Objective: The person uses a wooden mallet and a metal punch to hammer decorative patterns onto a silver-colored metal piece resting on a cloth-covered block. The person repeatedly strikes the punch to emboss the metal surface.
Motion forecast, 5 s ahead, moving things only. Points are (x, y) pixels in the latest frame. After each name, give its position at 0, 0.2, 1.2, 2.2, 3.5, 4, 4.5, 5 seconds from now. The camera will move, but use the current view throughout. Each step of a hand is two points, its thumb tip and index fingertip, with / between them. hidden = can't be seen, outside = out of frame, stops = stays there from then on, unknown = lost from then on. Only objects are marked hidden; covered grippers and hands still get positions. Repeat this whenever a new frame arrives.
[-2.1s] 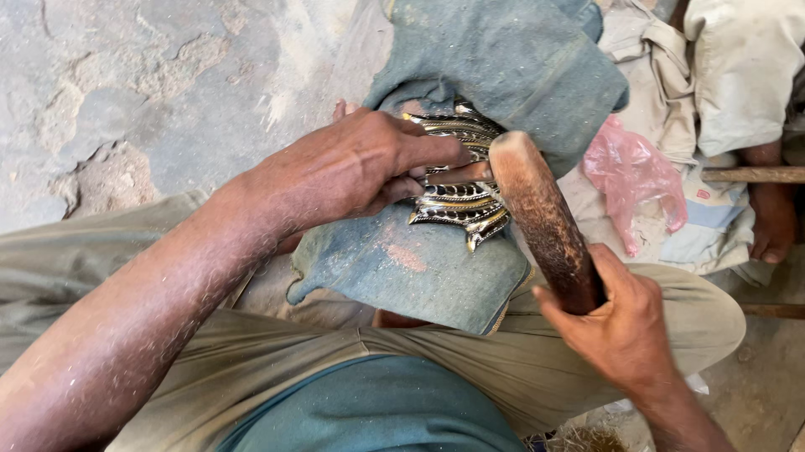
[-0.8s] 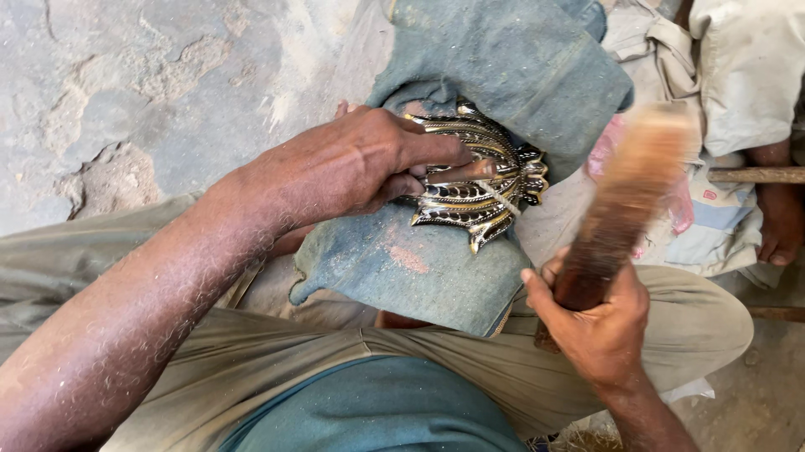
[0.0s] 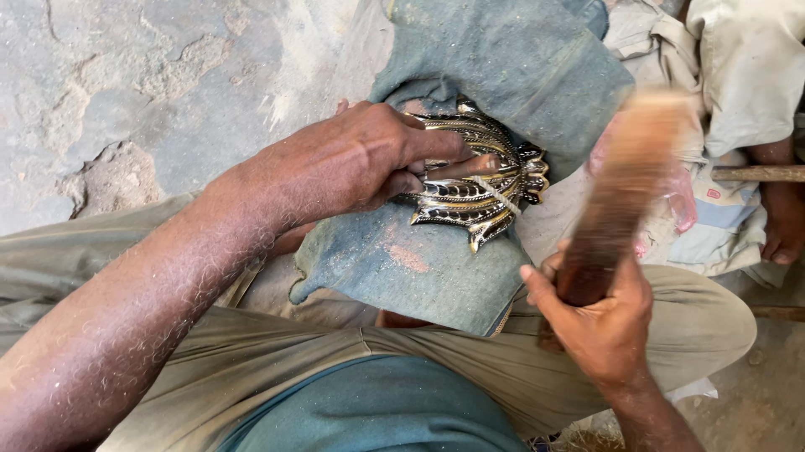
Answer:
wooden mallet stick: (616, 216) (623, 211) (645, 213) (540, 209) (665, 195) (680, 232) (652, 236) (669, 248)
metal punch: (458, 169) (458, 171) (452, 152) (457, 162) (458, 163) (455, 158) (437, 131) (338, 41)
left hand: (419, 188)/(474, 155) (414, 187)/(470, 157) (411, 184)/(458, 140) (418, 185)/(473, 145) (421, 184)/(486, 142) (418, 182)/(480, 140) (396, 171)/(438, 121) (353, 96)/(342, 67)
right hand: (539, 266)/(576, 240) (542, 260)/(579, 237) (569, 286)/(596, 237) (533, 293)/(557, 263) (571, 262)/(596, 220) (633, 262)/(637, 208) (600, 296)/(626, 215) (659, 268)/(622, 198)

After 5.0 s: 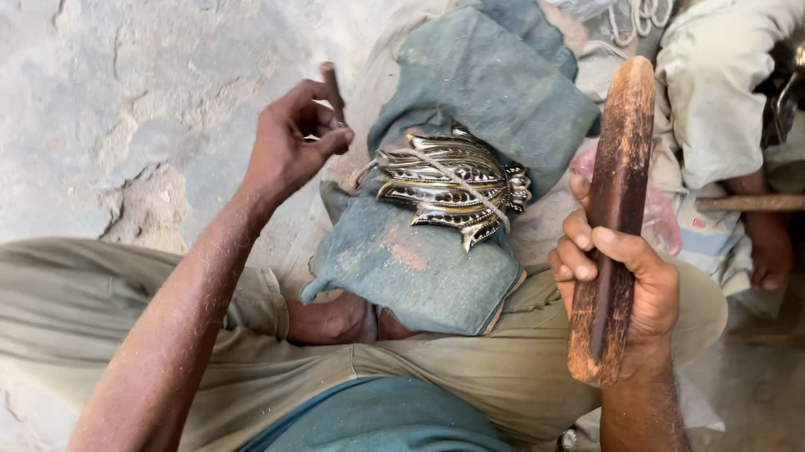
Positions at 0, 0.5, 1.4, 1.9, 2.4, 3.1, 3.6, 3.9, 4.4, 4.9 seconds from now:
wooden mallet stick: (615, 220) (618, 200) (647, 266) (756, 445) outside (643, 399) (563, 347) (615, 364) (589, 242) (519, 250)
metal punch: (335, 95) (305, 89) (314, 98) (339, 106) (339, 108) (327, 97) (393, 171) (403, 185) (397, 180) (401, 193)
left hand: (349, 135)/(339, 114) (336, 118)/(320, 96) (336, 121)/(323, 102) (352, 127)/(342, 108) (351, 131)/(342, 116) (344, 117)/(331, 98) (381, 201)/(393, 171) (374, 207)/(410, 167) (377, 210)/(408, 169) (379, 217)/(415, 178)
right hand: (605, 234)/(573, 186) (619, 198)/(578, 168) (639, 288)/(601, 235) outside/(672, 404) outside/(659, 431) outside/(598, 371) (523, 404)/(528, 326) (553, 378)/(590, 305) (508, 327)/(551, 277) (505, 312)/(544, 257)

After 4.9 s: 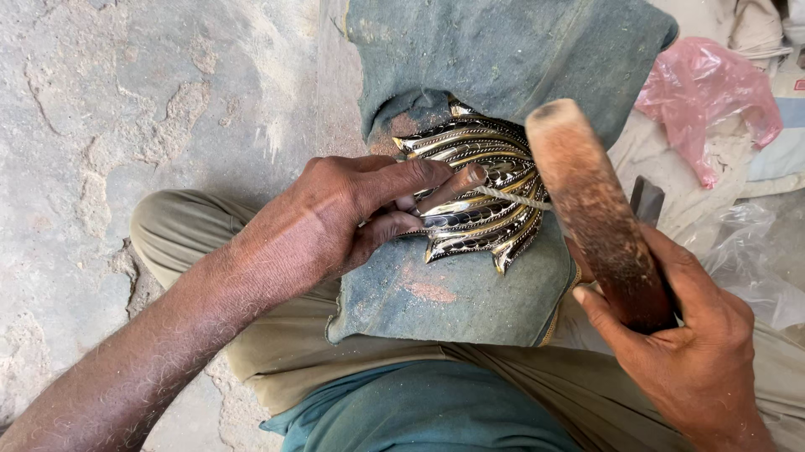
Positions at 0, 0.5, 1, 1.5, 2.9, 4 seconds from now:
wooden mallet stick: (600, 220) (692, 184) (604, 214) (589, 228) (545, 356) (528, 399)
metal punch: (448, 192) (453, 195) (454, 197) (456, 196) (359, 131) (405, 357)
embossed lotus-shaped metal piece: (481, 183) (481, 183) (481, 183) (481, 183) (481, 183) (428, 168)
thin pale rope: (503, 196) (503, 196) (503, 196) (503, 196) (503, 196) (438, 291)
left hand: (425, 227)/(466, 170) (410, 226)/(460, 174) (408, 227)/(459, 174) (422, 230)/(473, 177) (348, 150)/(365, 125) (424, 362)/(454, 302)
right hand: (587, 296)/(637, 228) (600, 271)/(633, 236) (607, 286)/(637, 227) (621, 293)/(642, 242) (554, 413)/(591, 325) (414, 205)/(327, 140)

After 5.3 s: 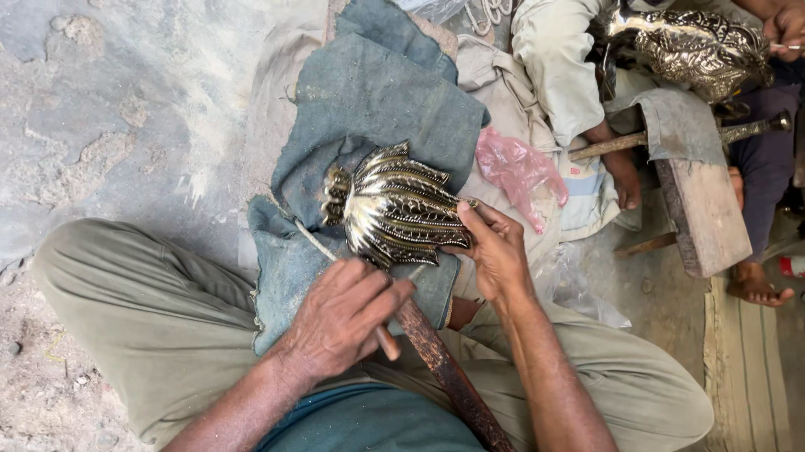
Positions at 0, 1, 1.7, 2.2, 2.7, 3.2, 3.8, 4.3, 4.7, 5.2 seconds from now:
wooden mallet stick: (450, 377) (450, 377) (450, 377) (450, 377) (450, 377) (450, 377) (559, 258) (548, 217) (554, 191) (600, 205)
metal punch: (382, 335) (402, 291) (315, 216) (331, 257) (296, 228) (360, 218) (409, 210) stops
thin pale rope: (330, 254) (429, 260) (400, 212) (399, 217) (388, 208) (428, 209) stops
left hand: (398, 341)/(409, 284) (411, 276)/(416, 257) (339, 217)/(349, 192) (350, 243)/(345, 221) (333, 218)/(333, 199) (335, 231)/(354, 209) (381, 241)/(417, 193) (388, 241)/(418, 197) (386, 242)/(408, 190) (382, 237)/(410, 194)
right hand: (465, 207)/(453, 204) (474, 253)/(479, 239) (467, 248)/(474, 224) (454, 210)/(460, 187) (451, 209)/(454, 184) (455, 322)/(468, 315) (513, 339)/(534, 294) (534, 293)/(557, 234) (546, 270)/(569, 203) (555, 254)/(573, 226)

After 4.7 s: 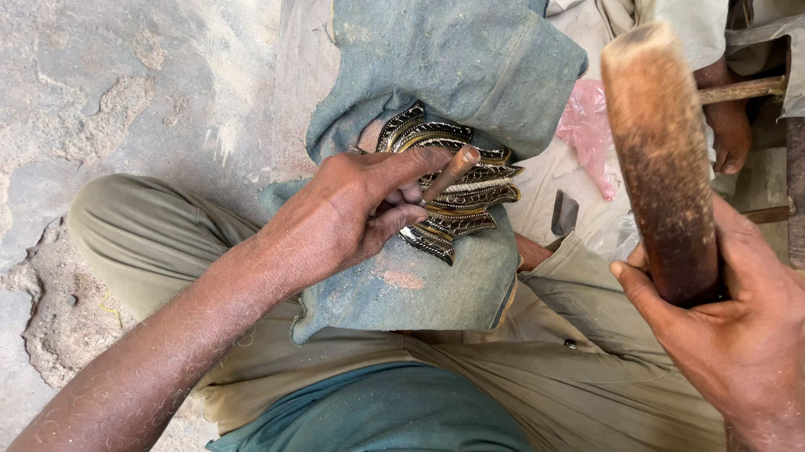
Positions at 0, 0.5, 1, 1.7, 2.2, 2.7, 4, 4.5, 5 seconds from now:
wooden mallet stick: (664, 169) (734, 194) (587, 206) (596, 223) (572, 244) (657, 228) (642, 178) (589, 207) (598, 184)
metal punch: (447, 177) (449, 179) (442, 183) (439, 184) (445, 189) (438, 205) (477, 191) (474, 190) (469, 188)
left hand: (417, 217)/(448, 154) (412, 211)/(451, 159) (418, 211)/(456, 157) (414, 215)/(457, 164) (411, 216)/(455, 168) (425, 231)/(462, 188) (442, 225)/(482, 176) (439, 226)/(471, 180) (438, 222)/(466, 181)
right hand: (621, 265)/(672, 180) (636, 244)/(667, 210) (634, 258)/(660, 200) (590, 293)/(632, 213) (587, 290)/(647, 213) (574, 289)/(623, 237) (601, 265)/(602, 205) (592, 262)/(602, 203) (605, 248)/(617, 184)

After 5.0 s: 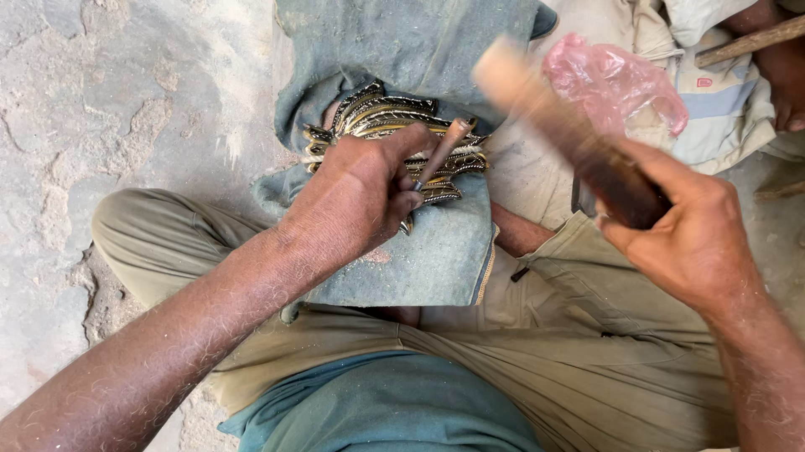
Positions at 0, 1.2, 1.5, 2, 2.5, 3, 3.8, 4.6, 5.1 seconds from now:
wooden mallet stick: (572, 136) (571, 135) (579, 119) (621, 96) (623, 127) (569, 161) (715, 171) (605, 136) (557, 184)
metal punch: (439, 156) (431, 152) (430, 161) (429, 159) (435, 166) (426, 174) (388, 156) (414, 158) (417, 165)
left hand: (412, 193)/(434, 148) (404, 197)/(431, 137) (409, 201)/(428, 149) (410, 197)/(425, 143) (410, 203)/(426, 151) (409, 203)/(423, 156) (380, 188)/(395, 127) (394, 191)/(410, 133) (388, 197)/(411, 149)
right hand: (611, 213)/(621, 139) (621, 209)/(632, 155) (626, 194)/(641, 153) (631, 195)/(638, 149) (642, 215)/(642, 168) (638, 223)/(644, 166) (609, 239)/(641, 187) (579, 253)/(630, 135) (581, 262)/(601, 161)

